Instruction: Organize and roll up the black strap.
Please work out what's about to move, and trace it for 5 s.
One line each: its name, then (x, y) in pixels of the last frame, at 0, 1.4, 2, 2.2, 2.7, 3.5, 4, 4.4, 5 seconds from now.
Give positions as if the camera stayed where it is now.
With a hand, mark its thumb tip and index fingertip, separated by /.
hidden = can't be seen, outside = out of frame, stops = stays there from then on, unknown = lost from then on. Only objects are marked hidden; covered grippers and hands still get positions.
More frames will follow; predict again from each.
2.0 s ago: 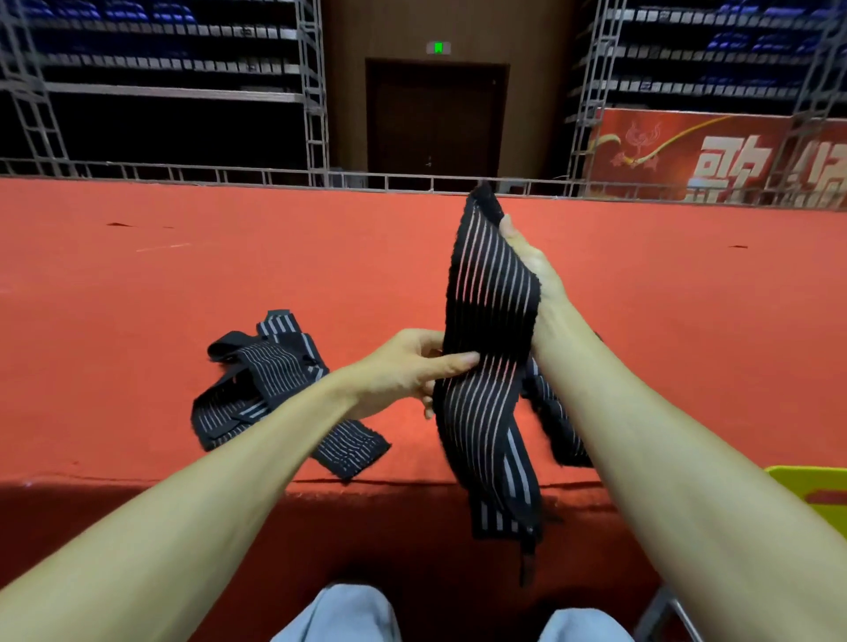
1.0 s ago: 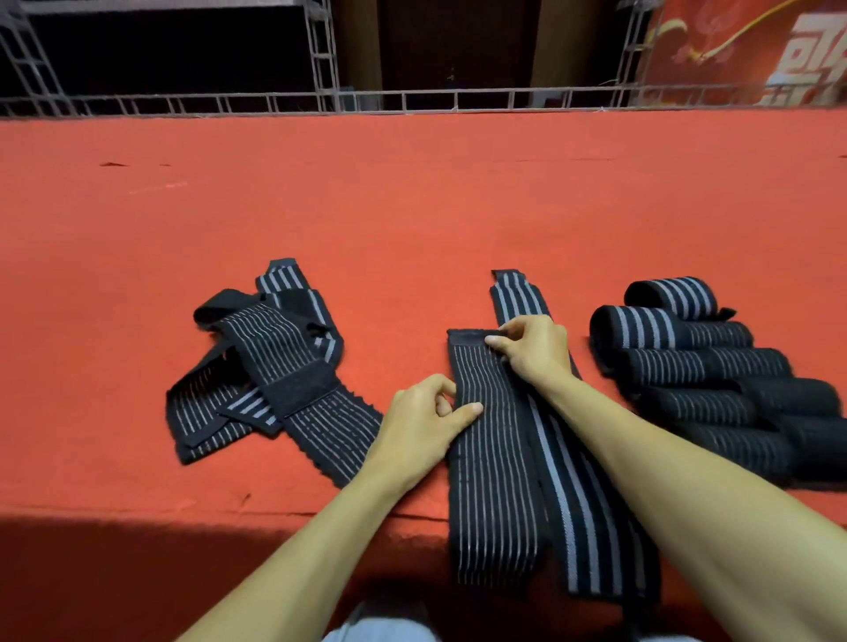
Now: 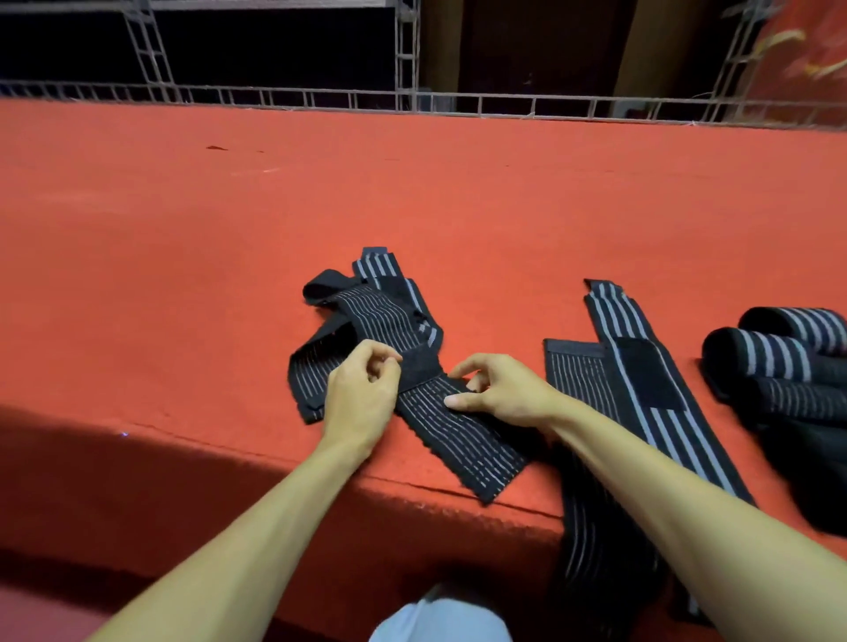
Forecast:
black thin-striped elastic strap: (593, 490) (593, 490) (593, 490) (593, 490) (593, 490) (593, 490) (581, 479) (588, 470) (625, 400)
black thin-striped elastic strap: (418, 373) (626, 351) (722, 306) (653, 447) (512, 435) (488, 468) (482, 509) stops
left hand: (388, 362)/(399, 365) (625, 234)/(581, 295) (668, 217)/(684, 238) (633, 247)/(665, 259) (499, 388)/(508, 398) (496, 381)/(481, 360) (592, 400)/(584, 400) (596, 403)/(583, 361) (614, 393)/(626, 383)
right hand: (441, 399)/(448, 376) (664, 274)/(667, 207) (819, 60)/(846, 29) (732, 127)/(718, 133) (554, 302)/(563, 302) (583, 326)/(589, 334) (604, 335)/(598, 332) (603, 336)/(610, 339) (665, 245)/(681, 277)

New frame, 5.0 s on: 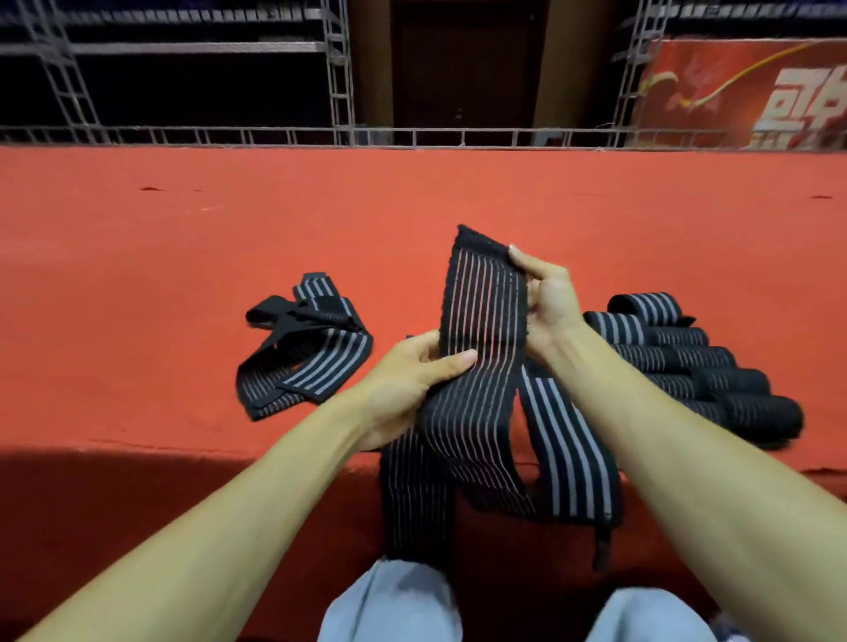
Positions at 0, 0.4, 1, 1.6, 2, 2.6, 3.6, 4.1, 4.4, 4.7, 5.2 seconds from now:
black thin-striped elastic strap: (479, 364) (417, 438) (414, 444) (416, 443) (416, 442) (415, 424) (451, 451) (455, 457) (454, 456) (454, 453) (460, 450)
black thin-striped elastic strap: (414, 496) hidden hidden hidden hidden (405, 495) (429, 560) (441, 594) (438, 597) (439, 589) (446, 587)
left hand: (470, 359)/(480, 353) (422, 405)/(429, 390) (398, 341)/(400, 340) (407, 334)/(408, 336) (409, 333)/(408, 335) (430, 316)/(431, 320) (452, 360)/(460, 354) (458, 354)/(461, 354) (450, 368)/(458, 353) (448, 368)/(458, 355) (458, 363)/(462, 347)
right hand: (501, 253)/(505, 274) (449, 323)/(444, 315) (428, 347)/(426, 345) (431, 342)/(432, 342) (431, 346)/(435, 341) (449, 330)/(454, 325) (475, 354)/(482, 371) (478, 368)/(478, 360) (477, 375)/(477, 362) (483, 346)/(472, 372) (477, 369)/(478, 357)

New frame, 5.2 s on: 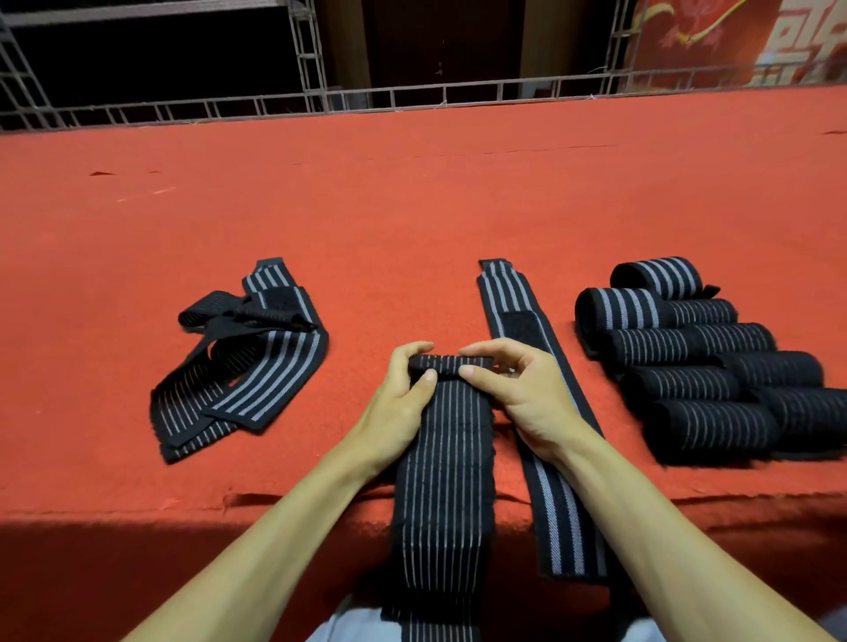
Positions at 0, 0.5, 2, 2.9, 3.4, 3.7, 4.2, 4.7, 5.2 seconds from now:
black thin-striped elastic strap: (446, 470) (442, 475) (454, 469) (454, 471) (443, 463) (442, 462) (439, 463) (443, 436) (436, 427)
left hand: (436, 365)/(440, 344) (414, 367)/(423, 353) (437, 375)/(443, 358) (448, 374)/(442, 353) (427, 393)/(425, 342) (439, 364)/(438, 347) (433, 382)/(423, 340) (439, 387)/(437, 349) (437, 385)/(432, 356)
right hand: (459, 372)/(460, 355) (460, 348)/(451, 372) (458, 381)/(461, 361) (458, 394)/(470, 347) (450, 369)/(448, 365) (449, 403)/(454, 368) (450, 365)/(449, 368) (454, 393)/(456, 364) (460, 367)/(459, 360)

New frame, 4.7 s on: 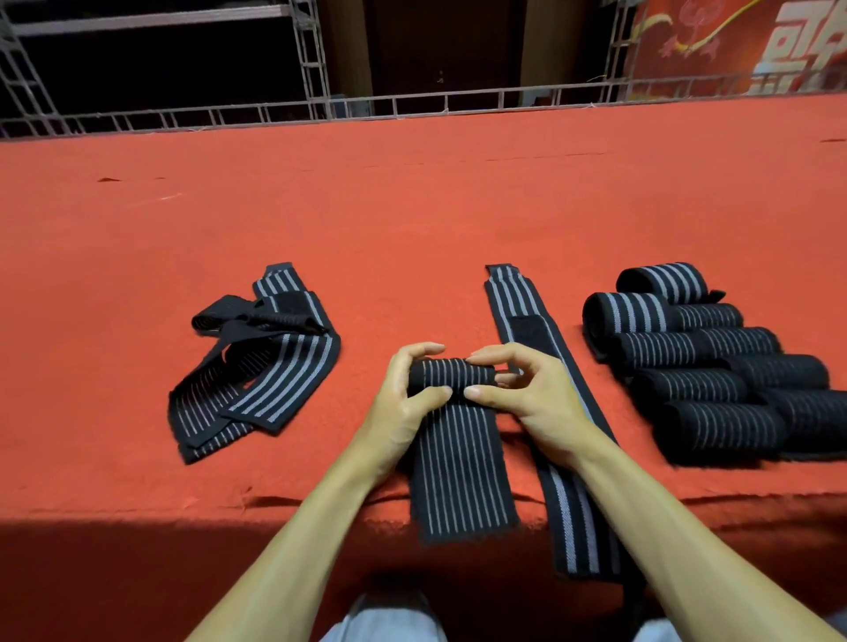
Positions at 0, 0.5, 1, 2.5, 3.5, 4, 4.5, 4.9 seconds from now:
black thin-striped elastic strap: (457, 437) (450, 428) (455, 407) (448, 375) (590, 278) (585, 298) (591, 295) (591, 295)
left hand: (454, 389)/(450, 352) (450, 387)/(445, 359) (461, 395)/(441, 330) (439, 390)/(438, 360) (536, 282)/(552, 269) (520, 293)/(545, 283) (322, 345)/(344, 329) (274, 388)/(253, 355)
right hand: (468, 395)/(469, 367) (473, 369)/(472, 363) (471, 367)/(471, 355) (466, 371)/(467, 348) (606, 259)/(609, 253) (614, 279)/(601, 282) (422, 355)/(417, 347) (329, 362)/(334, 358)

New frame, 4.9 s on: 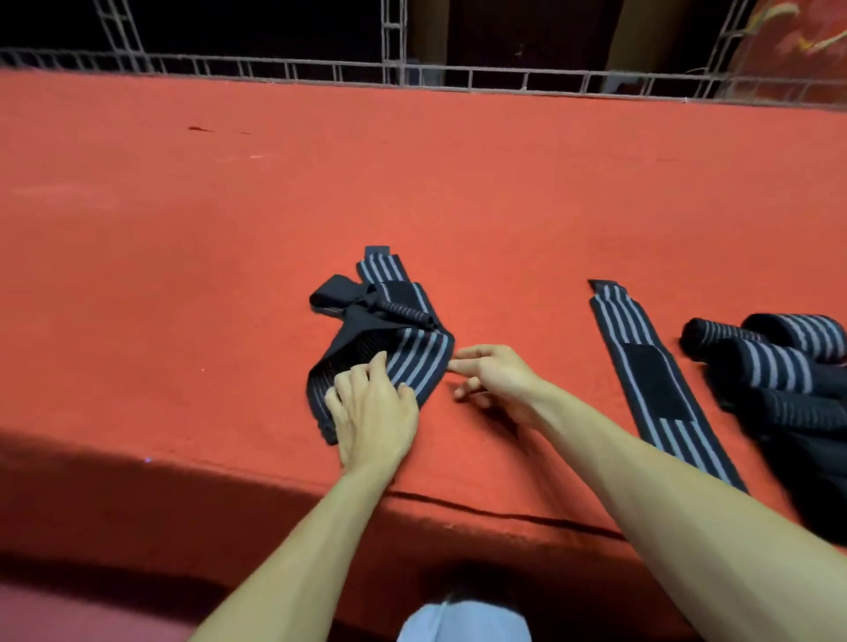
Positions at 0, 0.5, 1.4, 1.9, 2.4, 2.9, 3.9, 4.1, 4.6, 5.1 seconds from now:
black wrist wrap with wide grey stripes: (664, 404) (664, 404) (664, 404) (664, 404) (664, 404) (664, 404) (664, 404) (664, 404) (664, 404) (642, 444)
black wrist wrap with wide grey stripes: (417, 344) (470, 362) (580, 430) (573, 440) (559, 399) (561, 409) (564, 421) (565, 420) (543, 432) (543, 432)
left hand: (399, 385)/(378, 349) (402, 372)/(411, 371) (541, 380)/(535, 399) (541, 399)/(533, 388) (545, 337)/(559, 337) (592, 401)/(585, 417) (622, 530)/(624, 507) (596, 520)/(605, 514) (575, 353)/(585, 364) (546, 319)/(554, 332)
right hand: (448, 367)/(451, 362) (492, 352)/(506, 360) (621, 395)/(652, 418) (567, 355)/(559, 343) (616, 244)/(610, 245) (641, 377)/(638, 364) (721, 528)/(739, 515) (724, 510)/(743, 514) (662, 353)/(666, 357) (612, 290)/(639, 286)

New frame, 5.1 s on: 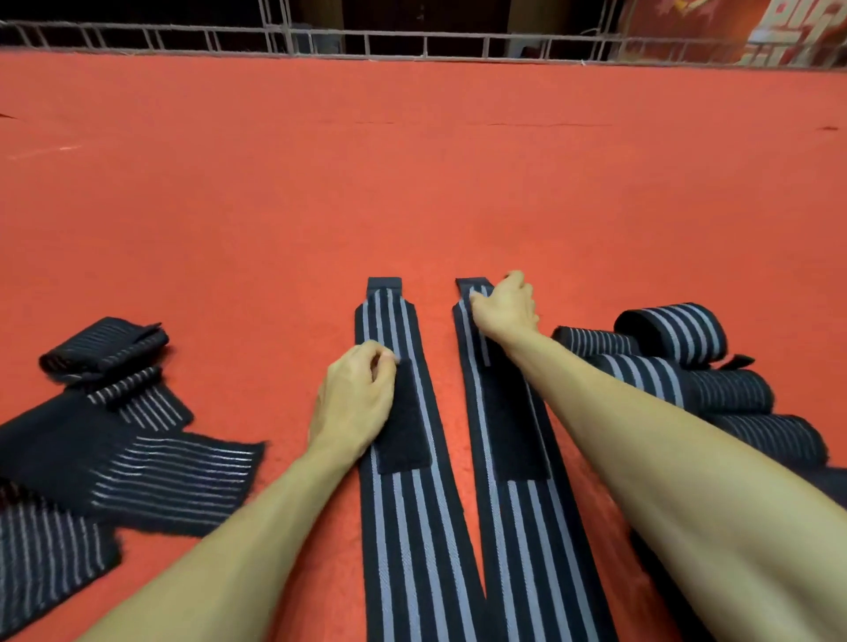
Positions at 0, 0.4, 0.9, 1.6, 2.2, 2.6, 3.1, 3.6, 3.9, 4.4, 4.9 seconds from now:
black wrist wrap with wide grey stripes: (523, 477) (509, 473) (498, 486) (465, 457) (433, 421) (429, 422) (424, 420) (427, 481) hidden hidden outside
black wrist wrap with wide grey stripes: (408, 470) (408, 470) (408, 470) (408, 470) (408, 470) (385, 481) (387, 476) (389, 635) hidden outside outside
left hand: (382, 349)/(396, 363) (387, 344)/(395, 362) (443, 335)/(445, 314) (401, 370)/(396, 364) (359, 294)/(366, 310) (360, 295)/(366, 294) (361, 294)/(369, 291) (336, 130)/(370, 165) unknown
right hand: (474, 291)/(508, 282) (462, 281)/(459, 284) (412, 208)/(413, 200) (429, 295)/(434, 287) (401, 292)/(407, 288) (399, 290)/(409, 285) (412, 286)/(406, 287) (419, 129)/(409, 141) unknown

